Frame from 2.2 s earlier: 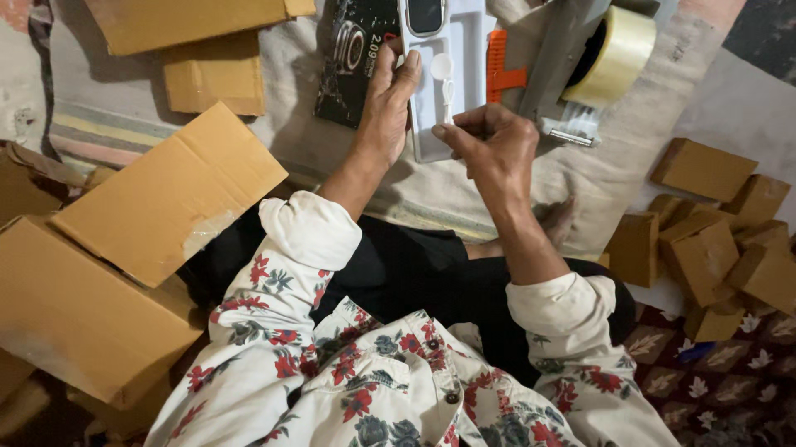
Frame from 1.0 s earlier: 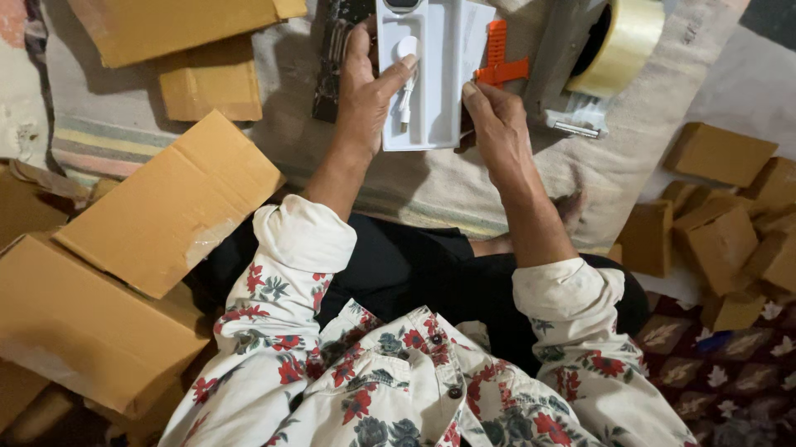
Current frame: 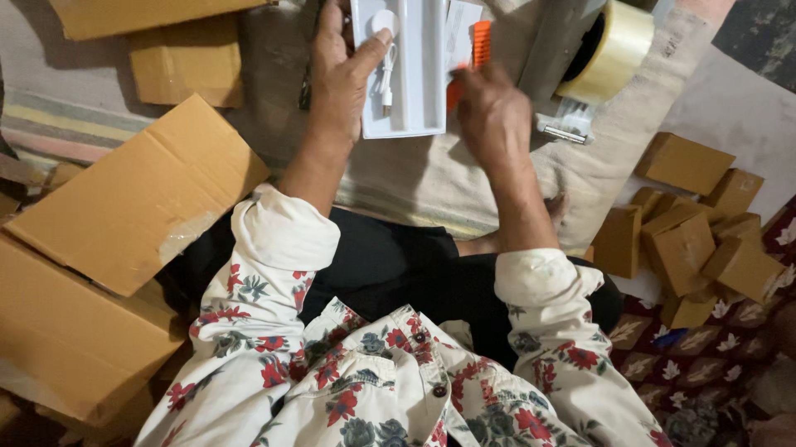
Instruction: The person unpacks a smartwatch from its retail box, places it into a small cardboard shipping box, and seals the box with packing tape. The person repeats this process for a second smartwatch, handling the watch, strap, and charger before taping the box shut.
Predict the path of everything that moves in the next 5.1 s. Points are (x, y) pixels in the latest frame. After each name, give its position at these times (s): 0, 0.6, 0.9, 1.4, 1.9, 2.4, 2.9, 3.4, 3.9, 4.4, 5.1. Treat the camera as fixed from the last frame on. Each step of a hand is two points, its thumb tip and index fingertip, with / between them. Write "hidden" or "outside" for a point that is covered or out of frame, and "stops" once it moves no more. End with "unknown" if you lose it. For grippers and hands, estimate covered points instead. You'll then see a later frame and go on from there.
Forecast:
white plastic tray with smartwatch: (403, 52) (393, 46) (409, 54) (414, 57) (382, 46) (404, 52) (405, 56) (362, 45) (402, 53) (415, 64) (378, 41)
white watch charger: (386, 60) (377, 55) (389, 70) (396, 74) (368, 55) (387, 64) (390, 55) (346, 38) (385, 61) (401, 74) (363, 44)
long orange watch strap: (480, 50) (509, 46) (541, 41) (557, 37) (483, 61) (485, 57) (433, 52) (386, 36) (421, 54) (442, 51) (397, 29)
short orange watch strap: (454, 92) (454, 92) (454, 92) (454, 92) (454, 92) (441, 92) (431, 92) (423, 92) (462, 65) (436, 97) (404, 67)
white paper leaflet: (461, 35) (461, 35) (461, 35) (461, 35) (461, 35) (461, 35) (461, 35) (461, 35) (461, 35) (461, 35) (500, 18)
left hand: (387, 37)/outside (379, 33)/outside (395, 49)/(385, 11) (404, 53)/(395, 17) (368, 31)/(354, 8) (388, 40)/(377, 7) (393, 29)/(384, 0) (335, 8)/outside (385, 34)/(378, 4) (402, 46)/(397, 17) (361, 24)/(352, 0)
right hand: (471, 86)/(465, 72) (496, 74)/(498, 66) (545, 44)/(535, 59) (528, 58)/(562, 17) (486, 72)/(484, 58) (488, 65)/(488, 58) (482, 55)/(490, 80) (416, 113)/(434, 109) (469, 75)/(471, 75) (457, 71)/(470, 92) (483, 57)/(499, 58)

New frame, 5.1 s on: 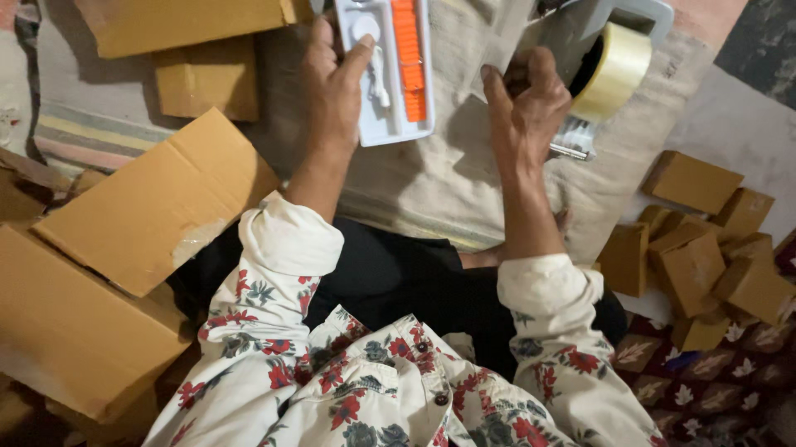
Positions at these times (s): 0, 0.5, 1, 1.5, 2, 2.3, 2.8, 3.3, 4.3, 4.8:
white plastic tray with smartwatch: (388, 60) (419, 76) (435, 83) (421, 77) (393, 62) (394, 65) (426, 75) (453, 80) (481, 72) (492, 63)
white watch charger: (374, 62) (388, 72) (401, 81) (414, 90) (389, 56) hidden hidden hidden hidden hidden
long orange watch strap: (407, 50) (440, 57) (455, 78) (442, 70) (434, 55) (428, 46) (449, 67) (470, 85) (481, 72) hidden
short orange watch strap: (413, 84) (444, 90) (447, 112) (443, 113) (446, 113) (449, 113) (453, 113) (464, 122) (462, 116) hidden
white paper leaflet: (504, 43) (409, 76) (424, 112) (482, 29) (411, 56) (397, 69) (419, 87) (448, 90) (479, 53) hidden
black smartwatch box: (326, 70) (326, 70) (326, 70) (326, 70) (326, 70) (326, 70) (326, 70) (357, 60) (470, 55) (482, 52)
left hand: (373, 43)/(365, 22) (400, 67)/(396, 45) (423, 74)/(421, 55) (403, 60)/(405, 51) (365, 46)/(369, 34) (366, 44)/(373, 33) (426, 74)/(403, 32) (403, 80)/(363, 28) (451, 100)/(429, 20) (479, 122)/(434, 22)
right hand: (487, 76)/(502, 77) (421, 105)/(448, 84) (432, 104)/(457, 50) (504, 59)/(502, 68) (420, 98)/(422, 111) (415, 106)/(416, 120) (453, 81)/(479, 87) (452, 79)/(452, 74) (466, 70)/(469, 62) (482, 67)/(474, 50)

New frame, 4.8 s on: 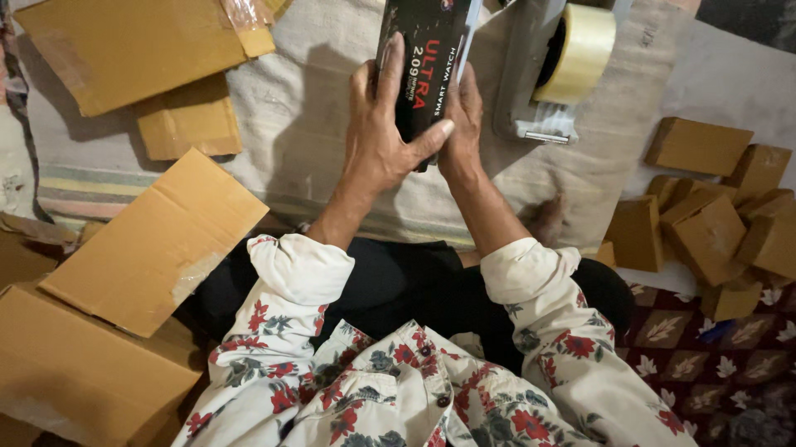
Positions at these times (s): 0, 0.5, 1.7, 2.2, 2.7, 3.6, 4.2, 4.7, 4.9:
black smartwatch box: (423, 72) (436, 71) (405, 114) (413, 120) (419, 119) (419, 119) (419, 119) (377, 125) (376, 130)
small cardboard shipping box: (143, 43) (143, 43) (143, 43) (159, 38) (235, 111) (382, 175) (364, 175) (296, 146) (297, 146)
left hand: (450, 130)/(390, 42) (409, 143)/(424, 59) (319, 85)/(262, 17) (259, 57)/outside (145, 6)/outside (360, 95)/(370, 99) (328, 89)/(344, 83) (253, 68)/(259, 50) (257, 70)/(263, 53)
right hand: (449, 74)/(441, 58) (453, 68)/(446, 66) (462, 75)/(489, 75) (457, 92)/(486, 68) (446, 90)/(475, 51) (428, 86)/(424, 102) (454, 69)/(453, 71) (420, 118)/(461, 93) (396, 137)/(448, 81)

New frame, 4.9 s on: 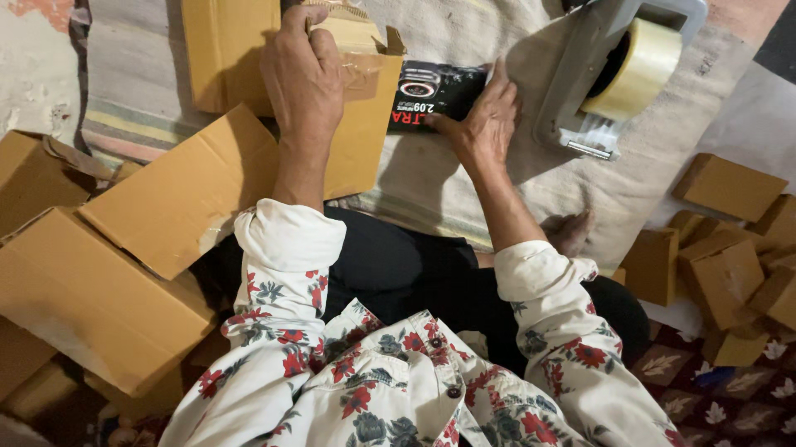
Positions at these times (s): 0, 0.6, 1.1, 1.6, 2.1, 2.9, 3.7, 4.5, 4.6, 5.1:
black smartwatch box: (430, 99) (540, 20) (488, 57) (439, 84) (402, 78) (426, 93) hidden hidden hidden hidden
small cardboard shipping box: (346, 109) (372, 123) (386, 148) (400, 152) (401, 141) (406, 150) (413, 163) (465, 181) (473, 204) (494, 204)
left hand: (315, 30)/(322, 14) (351, 33)/(360, 26) (386, 62)/(395, 53) (414, 60)/(424, 78) (363, 33)/(379, 62) (391, 50)/(413, 81) (427, 101)/(424, 103) (501, 156)/(508, 130) (516, 182)/(525, 158) (539, 177)/(541, 155)
right hand: (434, 120)/(495, 70) (616, 27)/(639, 0) (577, 28)/outside (472, 77)/(465, 50) (417, 92)/(441, 73) (469, 90)/(453, 95) (467, 93)/(451, 104) (606, 129)/(627, 125) (610, 123)/(622, 129) (611, 132)/(601, 146)

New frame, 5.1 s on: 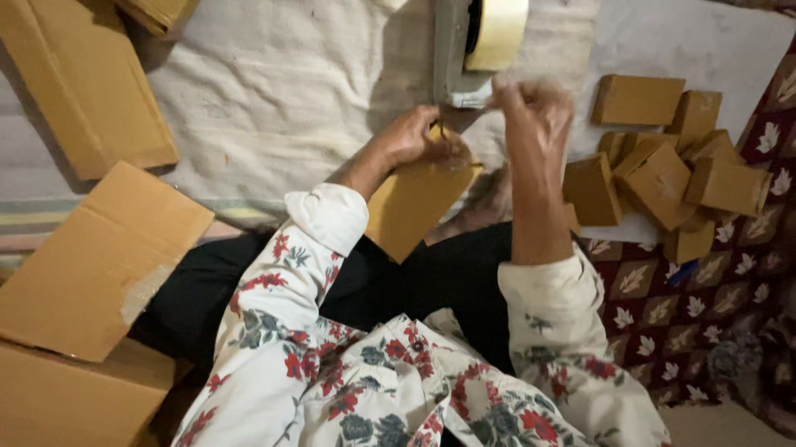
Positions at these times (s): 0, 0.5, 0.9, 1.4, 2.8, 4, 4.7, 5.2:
small cardboard shipping box: (417, 196) (416, 196) (363, 154) (321, 164) (340, 167) (348, 120) (339, 90) (341, 93)
strip of clear packing tape: (488, 99) (467, 141) (460, 137) (327, 127) (324, 136) hidden hidden hidden
left hand: (457, 154)/(455, 131) (453, 152)/(450, 124) (367, 123)/(331, 77) (328, 135)/(294, 117) (334, 155)/(313, 108) (304, 82)/(263, 62) (331, 66)/(281, 21) (333, 75)/(301, 29)
right hand: (503, 95)/(499, 112) (475, 128)/(472, 145) (456, 139)/(452, 153) (344, 119)/(345, 142) (358, 208)/(374, 220) (401, 84)/(419, 91) (340, 71)/(365, 30) (344, 87)/(367, 33)

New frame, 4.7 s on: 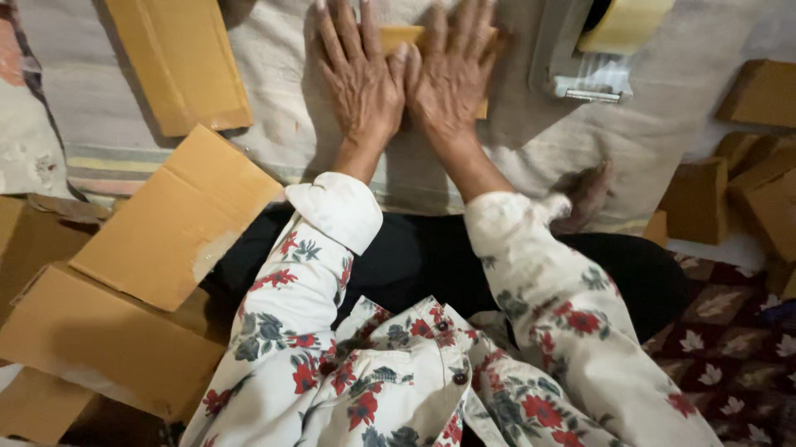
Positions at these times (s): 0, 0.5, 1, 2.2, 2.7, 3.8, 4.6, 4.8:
small cardboard shipping box: (408, 72) (409, 75) (396, 70) (396, 44) (397, 56) (394, 59) (390, 71) (387, 54)
left hand: (403, 45)/outside (403, 56)/(377, 5) (429, 105)/(382, 18) (385, 32)/(339, 19) (397, 32)/(340, 19) (371, 35)/(307, 15) (375, 33)/(326, 1) (370, 22)/(330, 0)
right hand: (411, 51)/(443, 7) (413, 69)/(445, 12) (389, 122)/(418, 28) (399, 26)/outside (423, 40)/(458, 7) (432, 21)/outside (419, 17)/(456, 6) (389, 31)/(442, 18)

